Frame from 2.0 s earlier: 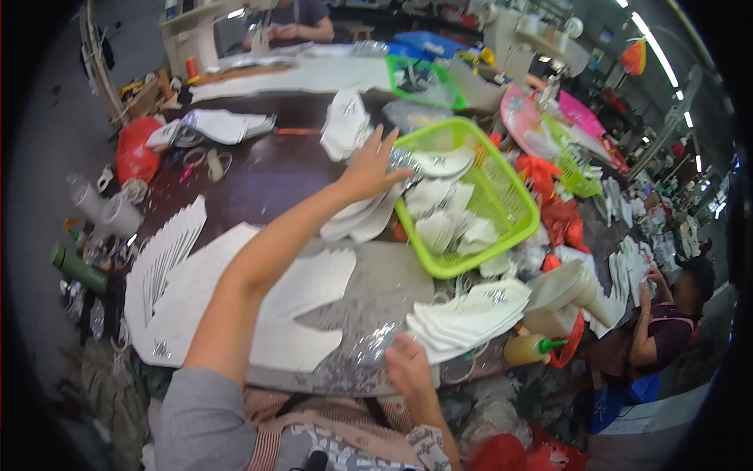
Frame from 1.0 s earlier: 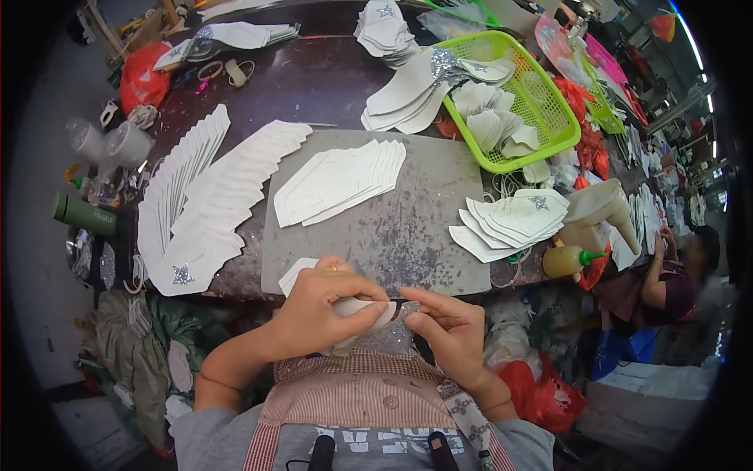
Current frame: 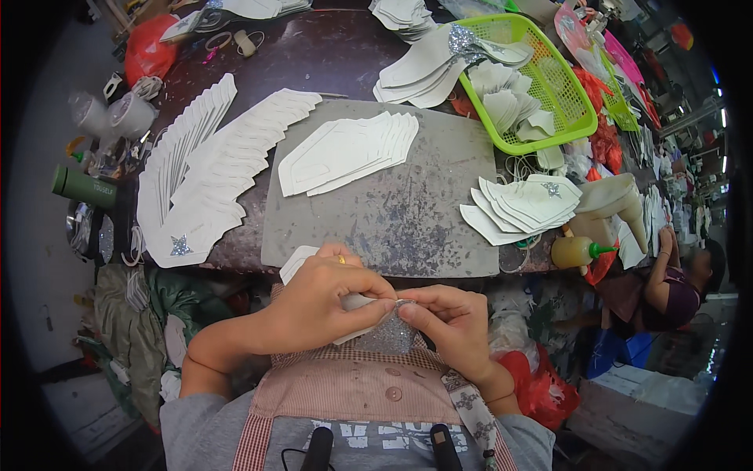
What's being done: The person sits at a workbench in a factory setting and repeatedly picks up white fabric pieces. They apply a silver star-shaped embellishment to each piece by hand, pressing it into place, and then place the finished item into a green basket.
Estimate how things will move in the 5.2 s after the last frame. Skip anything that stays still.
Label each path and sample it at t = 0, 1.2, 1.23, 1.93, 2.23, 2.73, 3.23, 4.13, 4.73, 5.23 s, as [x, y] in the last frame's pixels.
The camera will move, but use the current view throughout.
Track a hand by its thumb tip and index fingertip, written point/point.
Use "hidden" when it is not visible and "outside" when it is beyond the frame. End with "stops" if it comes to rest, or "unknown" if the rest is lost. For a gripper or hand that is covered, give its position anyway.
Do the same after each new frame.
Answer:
silver glitter heel piece: [391, 334] [385, 313] [387, 313] [390, 313] [395, 317] [401, 341] [374, 288] [395, 342] [395, 352] [399, 341]
plain white shoe panel: [341, 297] [413, 247] [413, 247] [416, 249] [419, 254] [411, 284] [341, 302] hidden hidden [370, 318]
white shoe panel with silver star: [537, 195] [537, 195] [537, 195] [537, 195] [537, 195] [537, 195] [549, 195] [435, 279] [434, 289] [421, 299]
left hand: [387, 311]/[387, 304] [397, 317]/[391, 305] [398, 315]/[392, 304] [387, 305]/[372, 268] [392, 306]/[389, 282] [379, 341]/[385, 305] [357, 302]/[365, 269] [389, 333]/[389, 298] [388, 345]/[390, 327] [392, 315]/[391, 307]
right hand: [404, 310]/[397, 292] [414, 325]/[412, 322] [415, 325]/[412, 321] [403, 314]/[400, 302] [407, 319]/[402, 305] [427, 354]/[424, 330] [520, 214]/[513, 196] [415, 313]/[411, 308] [415, 330]/[417, 323] [430, 296]/[430, 284]

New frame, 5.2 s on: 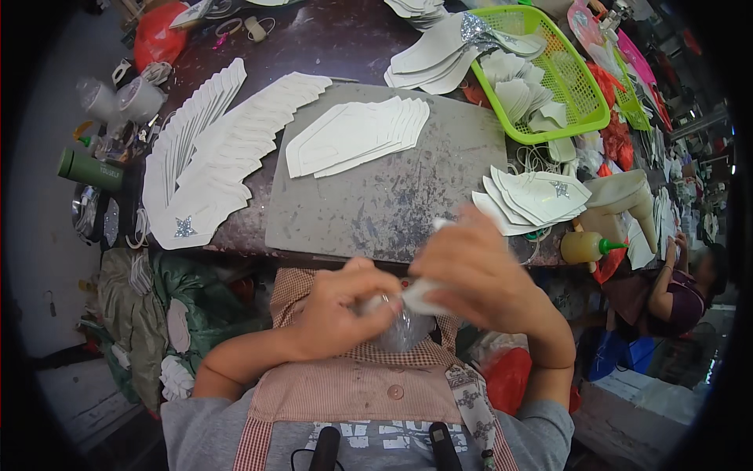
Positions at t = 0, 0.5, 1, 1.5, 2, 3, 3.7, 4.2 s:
silver glitter heel piece: [402, 330] [432, 319] [447, 334] [445, 334] [434, 335] [448, 76] [474, 31] [474, 31]
plain white shoe panel: [374, 305] hidden hidden hidden hidden [417, 169] [434, 44] [439, 50]
white shoe panel with silver star: [427, 285] [433, 252] [440, 263] [437, 268] [419, 254] outside [514, 39] [514, 39]
left hand: [396, 302]/[396, 293] [389, 315]/[389, 304] [411, 327]/[419, 310] [408, 338]/[414, 323] [421, 335]/[424, 295] [410, 0]/outside [394, 42]/[410, 12] [419, 83]/[437, 62]
right hand: [437, 282]/[437, 269] [427, 331]/[441, 304] [446, 353]/[461, 320] [443, 339]/[451, 326] [422, 343]/[431, 335] [481, 44]/[484, 58] [489, 99]/[485, 91] [438, 210]/[434, 203]

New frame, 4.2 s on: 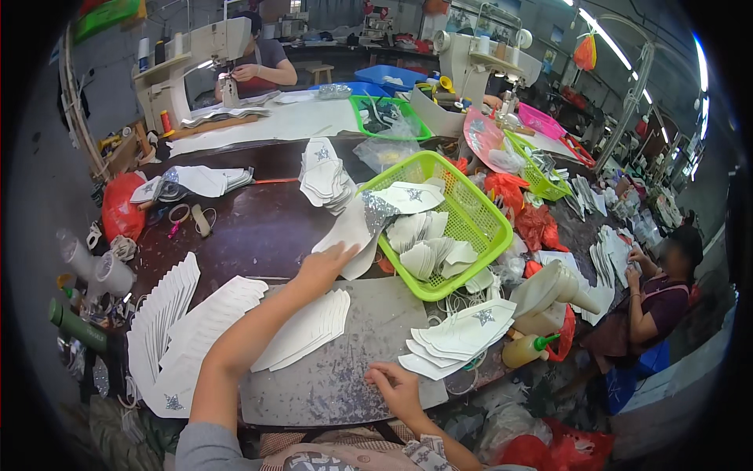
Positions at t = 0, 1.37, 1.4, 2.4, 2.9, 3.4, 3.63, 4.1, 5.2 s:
silver glitter heel piece: hidden [326, 385] [334, 399] [384, 398] [356, 449] [344, 456] [344, 459] [348, 442] [346, 449]
plain white shoe panel: [296, 330] [296, 330] [296, 330] [275, 332] [315, 435] [316, 448] [317, 451] [328, 379] [348, 397]
left hand: [337, 267]/[348, 244] [330, 391]/[331, 379] [330, 393]/[332, 382] [314, 312]/[309, 294] [329, 428]/[330, 421] [329, 440]/[327, 435] [331, 444]/[329, 440] [316, 407]/[309, 403] [342, 450]/[339, 452]
right hand: [374, 374]/[370, 369] [351, 385]/[350, 387] [353, 383]/[350, 387] [394, 382]/[391, 369] [373, 433]/[363, 411] [351, 442]/[345, 427] [352, 444]/[346, 429] [377, 422]/[368, 417] [356, 451]/[351, 439]

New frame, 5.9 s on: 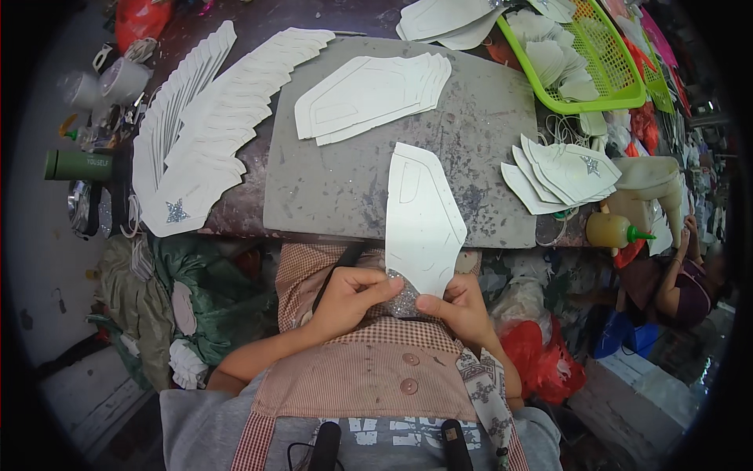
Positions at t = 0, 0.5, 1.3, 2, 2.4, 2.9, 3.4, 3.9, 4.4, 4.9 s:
silver glitter heel piece: [401, 297] [407, 305] [389, 262] [423, 326] [411, 327] [418, 330] [460, 293] [462, 297] [447, 303] [429, 315]
plain white shoe panel: [421, 219] [392, 237] [348, 280] hidden hidden hidden hidden hidden hidden hidden
white shoe panel with silver star: [576, 170] [576, 170] [590, 172] [474, 268] [471, 265] [475, 269] [410, 208] [427, 223] [409, 225] [403, 232]
left hand: [396, 282]/[400, 294] [371, 332]/[363, 309] [377, 250]/[373, 234] [416, 309]/[427, 277] [406, 317]/[412, 281] [413, 313]/[410, 304] [409, 302]/[412, 272] [419, 309]/[421, 261] [430, 307]/[429, 276] [419, 307]/[419, 277]
right hand: [418, 303]/[410, 288] [442, 302]/[445, 275] [552, 186]/[554, 164] [460, 275]/[459, 266] [435, 307]/[444, 296] [441, 309]/[447, 295] [444, 311]/[445, 284] [446, 309]/[451, 289] [427, 318]/[427, 298] [439, 303]/[443, 299]

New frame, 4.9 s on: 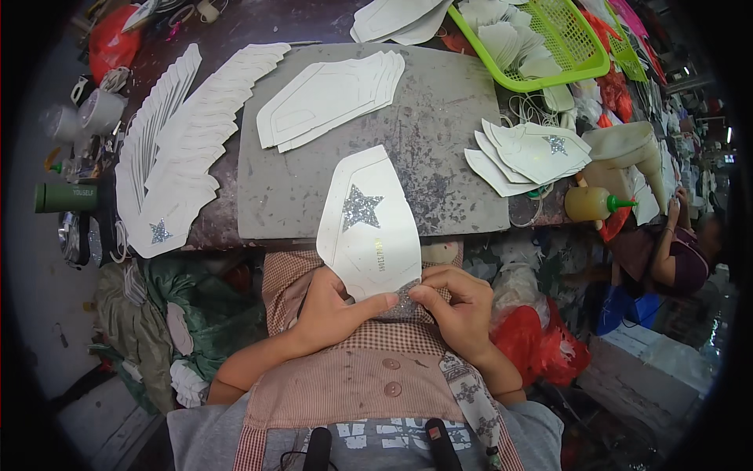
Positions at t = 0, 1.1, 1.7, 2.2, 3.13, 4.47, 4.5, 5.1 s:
silver glitter heel piece: [402, 305] hidden outside stops
white shoe panel with silver star: [369, 226] outside outside stops
silver glitter heel piece: hidden hidden hidden [318, 55] [373, 205] [413, 266] [406, 268] [389, 284]
plain white shoe panel: [318, 99] [318, 99] [318, 99] [318, 99] [318, 99] [309, 198] [310, 210] [310, 233]
left hand: [394, 298]/[392, 269] outside [385, 76]/[376, 44] [309, 57]/[306, 39] [365, 197]/[378, 171] [382, 204]/[386, 185] [384, 210]/[388, 188] [380, 256]/[370, 208]
right hand: [414, 293]/[418, 289] [441, 189]/[446, 181] [441, 188]/[447, 184] [553, 58]/[556, 55] [404, 225]/[427, 194] [438, 250]/[438, 216] [434, 250]/[434, 213] [406, 264]/[398, 242]

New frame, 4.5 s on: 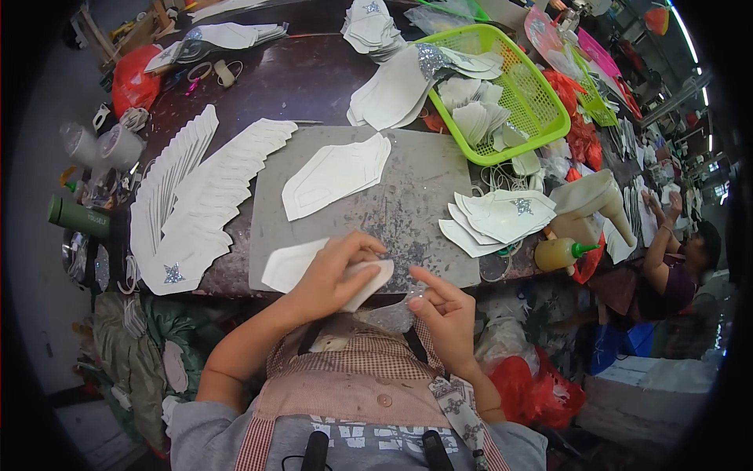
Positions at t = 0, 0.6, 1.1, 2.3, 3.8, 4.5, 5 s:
silver glitter heel piece: [389, 317] [376, 329] [378, 334] [360, 333] [363, 342] [349, 309] [370, 295]
plain white shoe panel: [311, 270] [308, 288] [347, 237] [370, 268] [367, 275] [329, 335] [326, 324]
left hand: [372, 271]/[375, 254] [369, 307]/[361, 270] [369, 317]/[371, 294] [369, 337]/[366, 329] [358, 321]/[356, 330] [343, 317]/[340, 282] [346, 299]/[352, 296]
right hand: [411, 302]/[412, 274] [389, 313]/[383, 296] [401, 311]/[394, 301] [378, 337]/[375, 324] [382, 338]/[373, 321] [489, 234]/[484, 214] [502, 241]/[500, 228]

